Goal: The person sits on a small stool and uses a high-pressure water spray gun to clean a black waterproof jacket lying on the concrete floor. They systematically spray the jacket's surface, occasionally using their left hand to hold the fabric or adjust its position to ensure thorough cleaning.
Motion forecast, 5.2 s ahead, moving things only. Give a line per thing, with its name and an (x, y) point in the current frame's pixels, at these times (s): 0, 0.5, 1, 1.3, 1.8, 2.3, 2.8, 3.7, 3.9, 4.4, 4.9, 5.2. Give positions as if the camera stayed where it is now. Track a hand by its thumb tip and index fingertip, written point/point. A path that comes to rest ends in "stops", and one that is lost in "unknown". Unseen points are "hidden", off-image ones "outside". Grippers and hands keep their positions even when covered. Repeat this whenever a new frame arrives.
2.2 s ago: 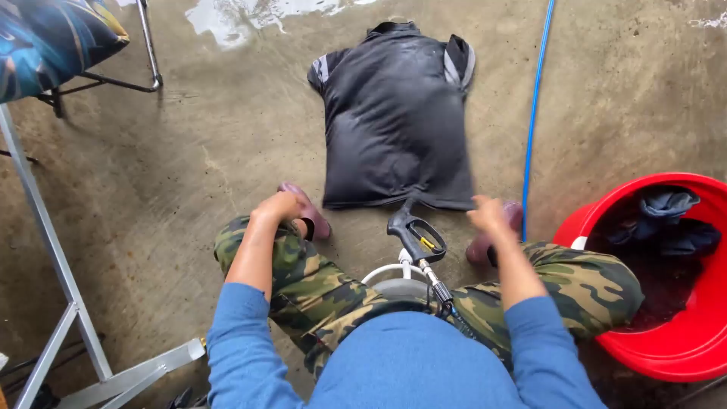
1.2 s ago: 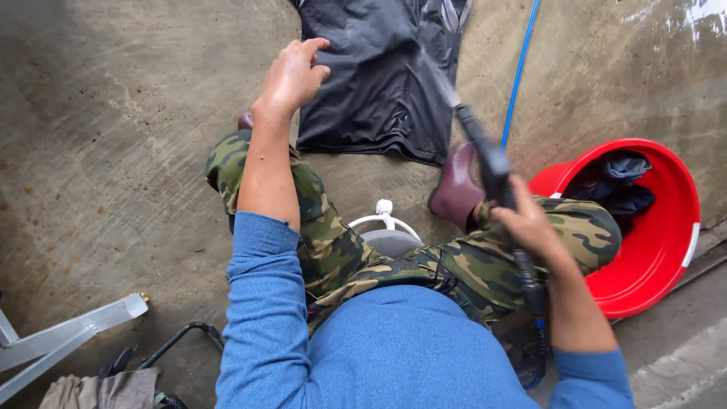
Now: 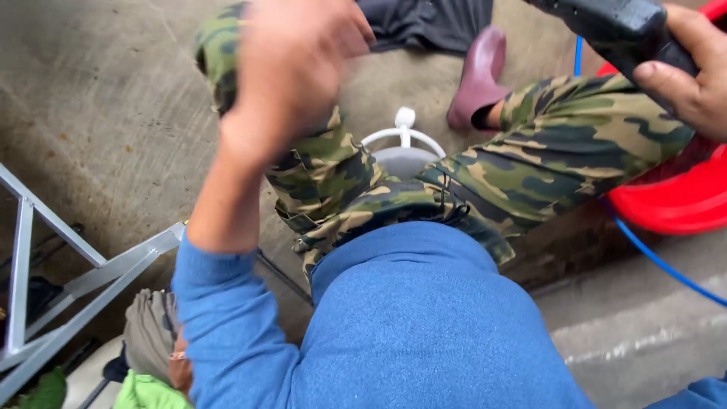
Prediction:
black pressure washer spray gun: (619, 28) (584, 23) (540, 22) (567, 10) (513, 26) (533, 25) (497, 28) (497, 31) (484, 30) (467, 27) (437, 20) (424, 22)
left hand: (377, 76)/(361, 86) (394, 112)/(386, 134) outside outside outside outside outside outside outside outside outside outside
right hand: (640, 65)/(642, 7) (616, 66)/(628, 13) (567, 46)/(572, 15) (589, 30)/(597, 8) (541, 44)/(542, 17) (554, 45)/(563, 23) (518, 50)/(520, 21) (519, 51)/(523, 23) (505, 50)/(510, 23) (490, 47)/(495, 18) (460, 40)/(460, 10) (444, 40)/(444, 11)

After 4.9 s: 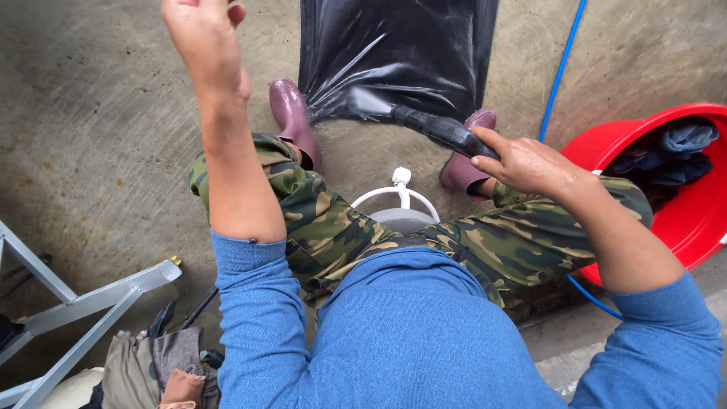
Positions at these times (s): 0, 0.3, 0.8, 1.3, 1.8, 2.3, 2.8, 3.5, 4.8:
black pressure washer spray gun: (452, 134) (442, 134) (422, 128) (386, 127) (430, 133) (491, 156) (518, 170) (536, 160) (413, 126)
left hand: outside outside outside outside outside (239, 3)/outside (275, 65)/(268, 66) (247, 67)/(240, 69) outside
right hand: (476, 162)/(473, 134) (463, 161)/(461, 133) (444, 154)/(441, 124) (413, 151)/(407, 126) (457, 163)/(452, 134) (510, 186)/(511, 165) (528, 190)/(533, 180) (547, 179)/(556, 161) (431, 153)/(434, 137)

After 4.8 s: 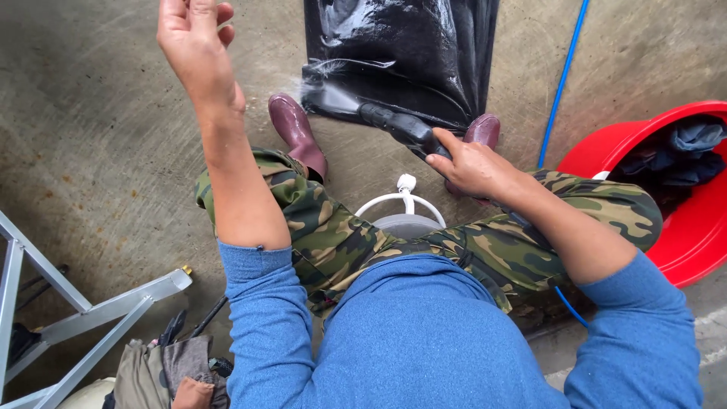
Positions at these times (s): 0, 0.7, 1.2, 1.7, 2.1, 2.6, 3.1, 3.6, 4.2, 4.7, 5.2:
black pressure washer spray gun: (413, 133) (517, 162) (556, 163) (533, 160) (538, 160) (552, 173) (556, 191) (569, 204) (560, 197) (552, 200) (554, 177)
black short-sleeved jacket: (400, 55) (400, 55) (390, 48) (391, 47) (390, 43) (389, 49) (389, 52) (386, 49) (387, 50) stops
left hand: outside outside/(374, 9) (435, 128)/(448, 120) (437, 129)/(448, 121) (435, 127)/(448, 117) (440, 137)/(454, 124) (442, 143)/(455, 124) (446, 138)/(460, 120) (449, 146)/(464, 131) (445, 146)/(458, 133) (449, 142)/(450, 142)
right hand: (431, 158)/(434, 143) (525, 188)/(529, 180) (560, 186)/(561, 199) (537, 179)/(546, 175) (537, 181)/(546, 181) (553, 193)/(558, 194) (556, 219)/(563, 214) (569, 234)/(562, 238) (559, 226)/(553, 227) (552, 227)/(547, 228) (560, 203)/(550, 207)

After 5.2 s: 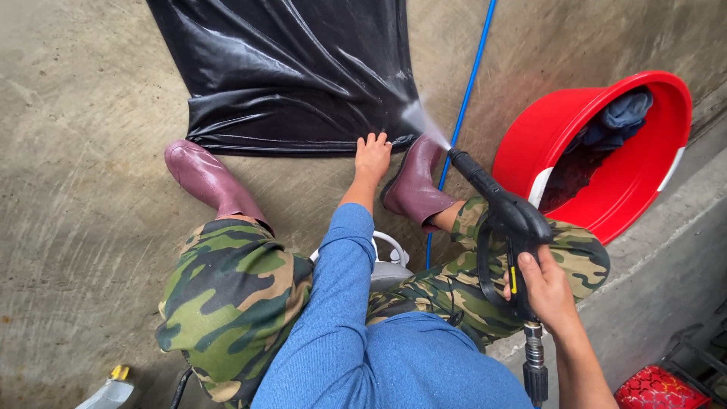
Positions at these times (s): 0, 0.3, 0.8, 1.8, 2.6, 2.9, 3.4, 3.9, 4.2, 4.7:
black pressure washer spray gun: (515, 219) (521, 209) (501, 221) (488, 210) (484, 209) (500, 216) (465, 213) (482, 214) (455, 213) (459, 213)
black short-sleeved jacket: (293, 64) (292, 63) (292, 59) outside (288, 5) (290, 16) (292, 21) (293, 18) (293, 11) (292, 8)
left hand: (386, 150)/(387, 148) (382, 152)/(387, 145) (379, 152)/(387, 143) (349, 170)/(347, 146) (349, 176)/(352, 145) (349, 175)/(353, 144) (349, 175)/(352, 145) (334, 160)/(328, 142) (283, 161)/(276, 139) (274, 159)/(277, 152)
right hand: (526, 253)/(516, 254) (528, 242)/(517, 245) (512, 250)/(502, 253) (496, 237)/(486, 238) (490, 240)/(482, 232) (505, 252)/(495, 251) (474, 243)/(464, 240) (487, 251)/(481, 253) (466, 245)/(458, 236) (473, 245)/(469, 254)

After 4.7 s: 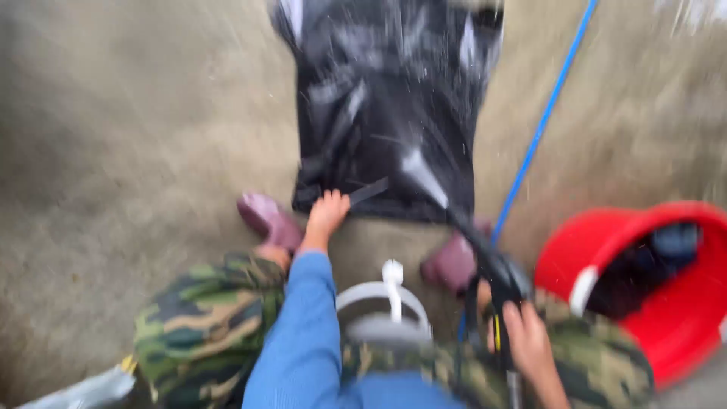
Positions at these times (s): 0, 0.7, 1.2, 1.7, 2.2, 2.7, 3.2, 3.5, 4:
black pressure washer spray gun: (500, 276) (497, 298) (496, 311) (477, 281) (477, 309) (481, 309) (444, 316) (426, 321) (443, 324)
black short-sleeved jacket: (386, 105) (376, 150) (380, 159) (376, 160) (378, 161) (380, 163) (381, 165) (381, 165) (384, 172)
left hand: (339, 210)/(344, 205) (354, 252)/(358, 247) (426, 269)/(419, 230) (426, 271)/(420, 231) (425, 269)/(422, 233) (423, 270)/(421, 231) (417, 253)/(423, 234) (423, 272)/(421, 234) (415, 263)/(419, 236)
right hand: (511, 310)/(507, 320) (510, 334)/(504, 328) (507, 348)/(501, 347) (485, 320)/(480, 316) (487, 345)/(486, 335) (488, 349)/(485, 344) (457, 354)/(467, 325) (443, 355)/(452, 323) (464, 361)/(468, 329)

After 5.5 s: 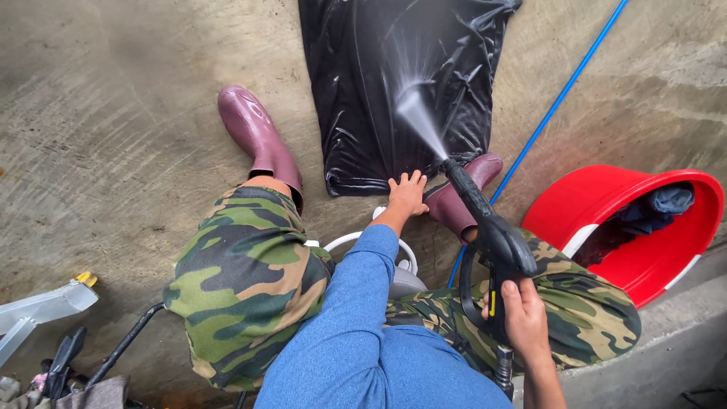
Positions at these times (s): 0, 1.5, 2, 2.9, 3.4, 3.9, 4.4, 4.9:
black pressure washer spray gun: (502, 247) (497, 247) (469, 231) (455, 231) (460, 255) (444, 222) (488, 241) (471, 198)
black short-sleeved jacket: (404, 82) (411, 70) (412, 69) (411, 68) (410, 67) (410, 62) (404, 61) (402, 59)
left hand: (430, 210)/(424, 176) (427, 207)/(420, 170) (426, 207)/(420, 170) (426, 204)/(414, 184) (423, 208)/(424, 172) (421, 199)/(421, 183) (413, 203)/(420, 177) (417, 211)/(416, 185)
right hand: (507, 281)/(501, 289) (503, 287)/(495, 283) (477, 271)/(475, 257) (465, 269)/(460, 264) (473, 291)/(470, 275) (457, 260)/(454, 241) (497, 274)/(489, 276) (479, 234)/(470, 231)

